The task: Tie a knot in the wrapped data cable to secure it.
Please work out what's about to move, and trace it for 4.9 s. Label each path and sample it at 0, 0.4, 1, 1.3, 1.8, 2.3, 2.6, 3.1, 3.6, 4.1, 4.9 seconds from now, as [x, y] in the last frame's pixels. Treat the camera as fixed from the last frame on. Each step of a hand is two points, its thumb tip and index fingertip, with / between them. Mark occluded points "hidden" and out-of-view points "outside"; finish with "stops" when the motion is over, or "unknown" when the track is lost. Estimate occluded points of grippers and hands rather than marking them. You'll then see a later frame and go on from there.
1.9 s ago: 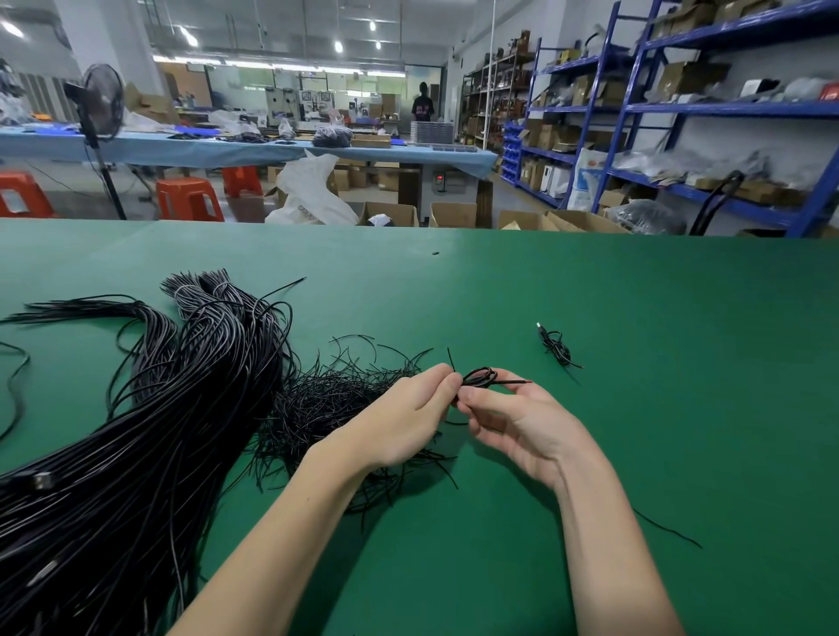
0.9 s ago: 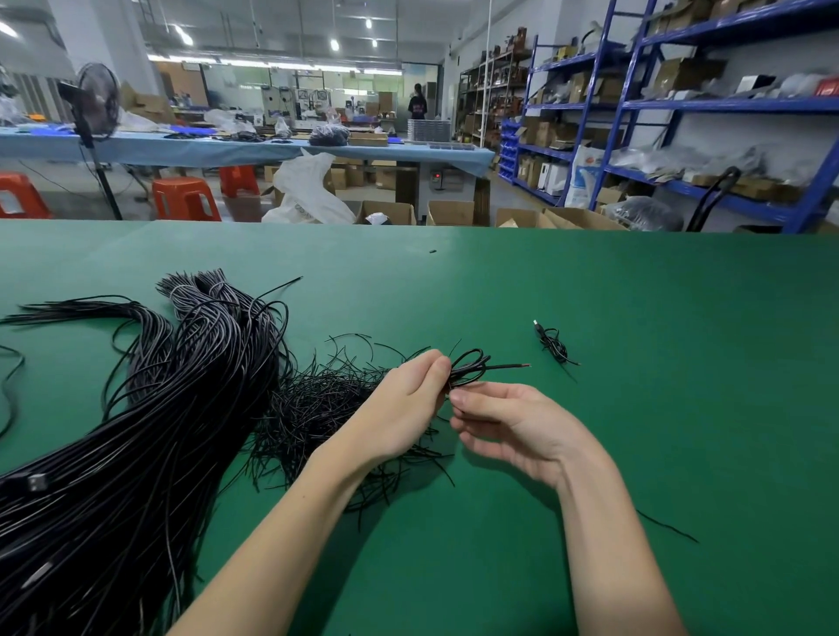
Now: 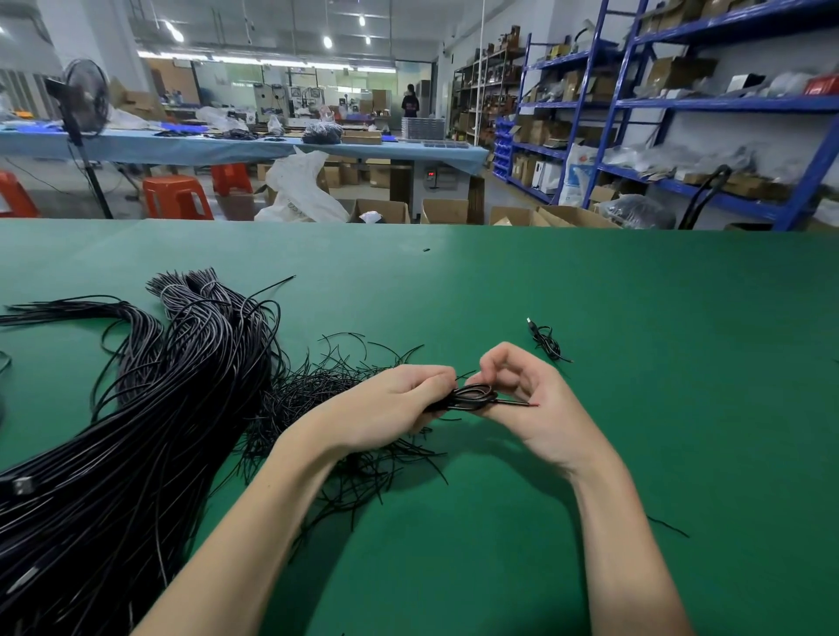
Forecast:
coiled black data cable: [455, 397] [458, 392] [478, 451] [467, 438] [425, 360] [446, 334] [447, 337] [441, 342] [437, 359] [437, 371] [438, 361]
thin black twist tie: [464, 376] [463, 367] [477, 426] [466, 417] [444, 344] hidden hidden hidden hidden hidden hidden
left hand: [454, 375]/[432, 410] [457, 369]/[446, 409] [485, 435]/[457, 461] [468, 422]/[444, 436] [446, 343]/[450, 351] [437, 333]/[434, 330] [435, 335]/[434, 318] [426, 341]/[429, 327] [430, 363]/[445, 348] [441, 370]/[459, 356] [431, 359]/[426, 366]
right hand: [463, 404]/[488, 387] [461, 399]/[511, 390] [476, 438]/[522, 409] [469, 413]/[509, 394] [457, 350]/[495, 369] [454, 334]/[447, 350] [451, 336]/[444, 353] [426, 358]/[427, 364] [431, 366]/[432, 373] [457, 353]/[454, 361] [443, 346]/[445, 355]

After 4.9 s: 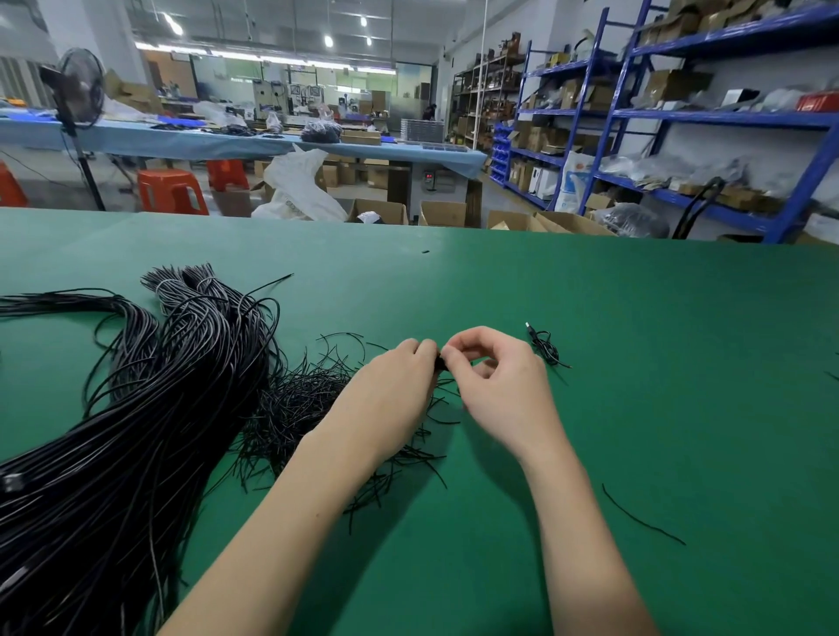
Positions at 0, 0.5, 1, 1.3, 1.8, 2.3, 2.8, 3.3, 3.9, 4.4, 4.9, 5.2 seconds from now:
coiled black data cable: [439, 363] [449, 371] [444, 374] [454, 374] [452, 359] [458, 341] [463, 351] [451, 343] [439, 328] [452, 334] [455, 338] [455, 348]
left hand: [433, 361]/[427, 368] [436, 379]/[438, 379] [445, 374]/[435, 396] [451, 366]/[451, 381] [444, 364]/[442, 373] [432, 367]/[449, 350] [425, 384]/[448, 357] [434, 359]/[444, 355] [428, 339]/[435, 326] [443, 350]/[443, 333] [428, 360]/[444, 336] [424, 372]/[452, 342]
right hand: [446, 348]/[447, 358] [444, 383]/[441, 361] [452, 376]/[443, 370] [458, 369]/[459, 361] [482, 338]/[463, 384] [448, 348]/[451, 378] [453, 374]/[452, 375] [459, 360]/[453, 362] [447, 342]/[434, 358] [441, 351]/[437, 362] [436, 356]/[438, 362] [439, 366]/[444, 376]

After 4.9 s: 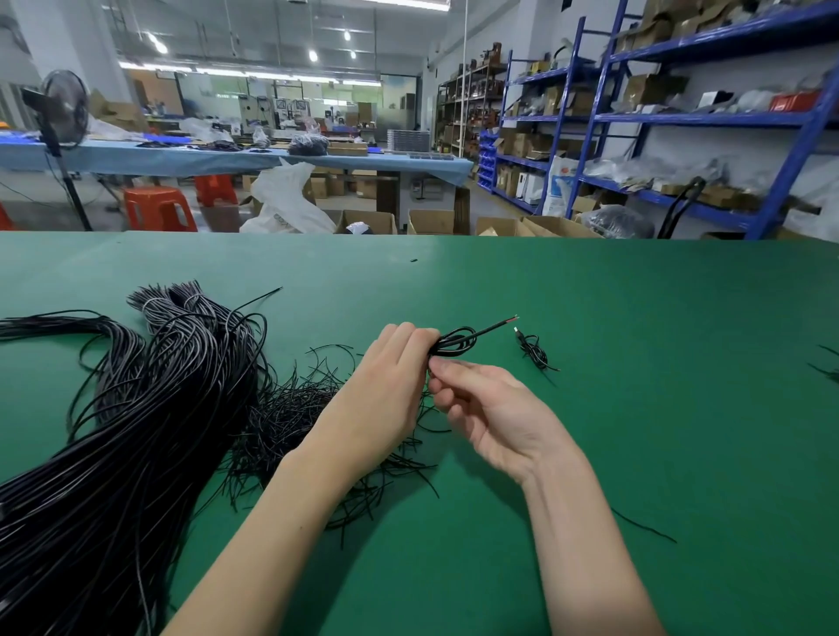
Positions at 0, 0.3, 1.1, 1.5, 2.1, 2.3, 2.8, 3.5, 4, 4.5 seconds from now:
coiled black data cable: [440, 346] [442, 356] [429, 341] [427, 337] [437, 348] [440, 350] [433, 351] [423, 336] [435, 340] [434, 354]
left hand: [415, 369]/[431, 345] [412, 381]/[438, 350] [417, 356]/[424, 342] [410, 363]/[418, 340] [411, 377]/[425, 351] [411, 381]/[428, 348] [420, 357]/[423, 367] [412, 339]/[427, 341] [423, 346]/[435, 335] [422, 352]/[426, 375]
right hand: [422, 365]/[423, 371] [425, 375]/[431, 385] [431, 365]/[429, 350] [419, 358]/[418, 355] [425, 371]/[428, 368] [429, 373]/[432, 372] [431, 366]/[427, 365] [422, 354]/[415, 367] [424, 360]/[428, 359] [443, 373]/[442, 385]

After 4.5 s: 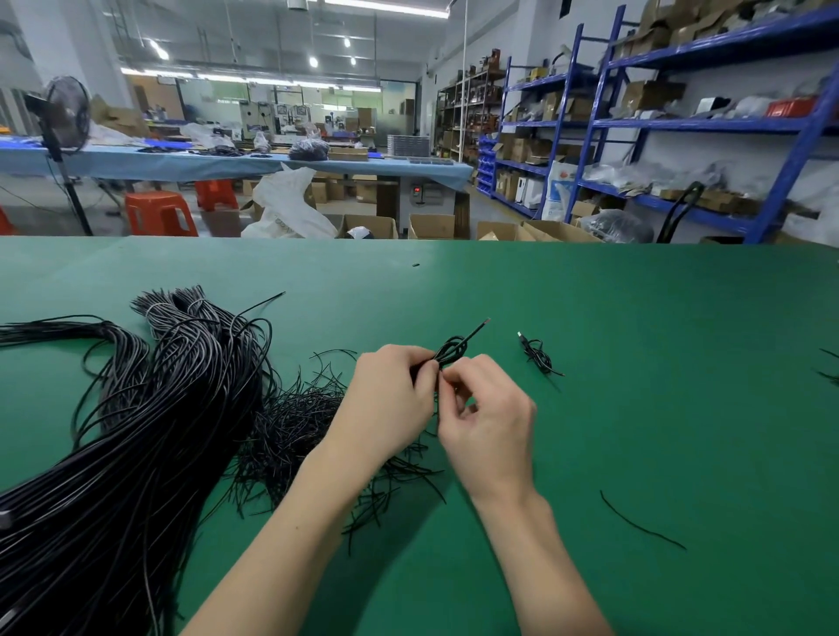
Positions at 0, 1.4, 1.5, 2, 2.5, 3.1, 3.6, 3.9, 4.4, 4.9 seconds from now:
coiled black data cable: [440, 359] [405, 388] [401, 392] [402, 367] [415, 375] [407, 362] [415, 359] [417, 358] [423, 359] [424, 356]
thin black twist tie: hidden [412, 388] [406, 389] [414, 376] [415, 384] [411, 362] [425, 365] [423, 365] [427, 364] [429, 363]
left hand: [428, 358]/[432, 381] [410, 380]/[412, 381] [401, 390]/[404, 400] [400, 367]/[407, 356] [407, 380]/[418, 367] [401, 360]/[409, 355] [412, 363]/[418, 348] [412, 360]/[417, 348] [420, 359]/[426, 354] [418, 358]/[426, 348]
right hand: [450, 378]/[449, 390] [411, 395]/[423, 394] [410, 391]/[419, 400] [437, 369]/[412, 398] [415, 393]/[412, 391] [414, 372]/[419, 368] [426, 363]/[417, 387] [419, 366]/[414, 379] [423, 376]/[428, 368] [448, 357]/[434, 363]

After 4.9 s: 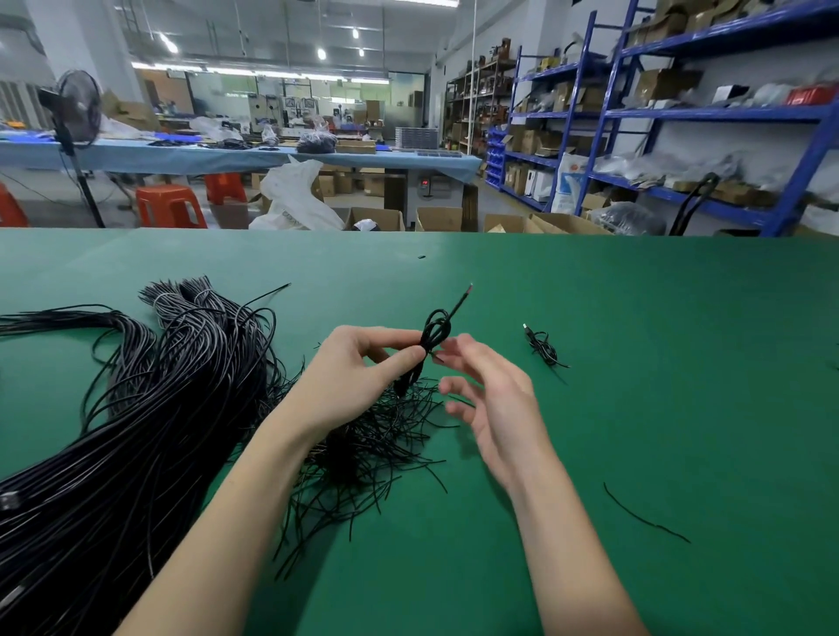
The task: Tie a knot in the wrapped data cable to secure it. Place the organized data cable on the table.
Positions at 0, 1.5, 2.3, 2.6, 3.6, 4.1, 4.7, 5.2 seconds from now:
coiled black data cable: [426, 345] [430, 348] [425, 364] [423, 358] [422, 351] [425, 358] [495, 368] [523, 336]
left hand: [420, 347]/[428, 336] [430, 345]/[434, 330] [425, 355]/[427, 362] [430, 354]/[434, 357] [427, 342]/[438, 348] [426, 350]/[420, 346] [390, 342]/[392, 341] [412, 349]/[412, 347]
right hand: [450, 345]/[436, 352] [446, 352]/[441, 378] [443, 349]/[441, 356] [449, 337]/[437, 355] [430, 343]/[427, 346] [438, 369]/[436, 364] [500, 374]/[505, 368] [527, 340]/[530, 339]

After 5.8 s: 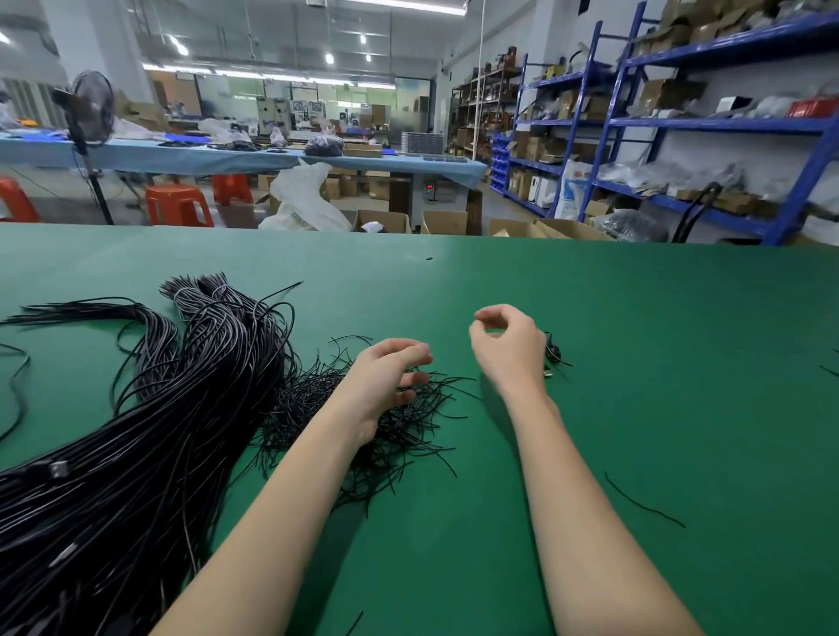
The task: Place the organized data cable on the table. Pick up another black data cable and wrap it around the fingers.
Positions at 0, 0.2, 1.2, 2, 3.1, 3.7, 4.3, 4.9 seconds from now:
black data cable: hidden hidden [301, 327] [337, 308] [399, 362] [436, 385] [382, 358] [383, 361]
left hand: [427, 345]/[428, 346] [422, 344]/[425, 346] [317, 356]/[306, 348] [404, 320]/[426, 313] [361, 315]/[378, 339] [444, 413]/[446, 435] [381, 335]/[387, 341] [410, 344]/[404, 307]
right hand: [480, 322]/[476, 316] [444, 326]/[441, 320] [362, 375]/[358, 371] [360, 382]/[340, 369] [414, 438]/[405, 447] [429, 347]/[417, 357] [451, 407]/[465, 404] [432, 444]/[431, 437]

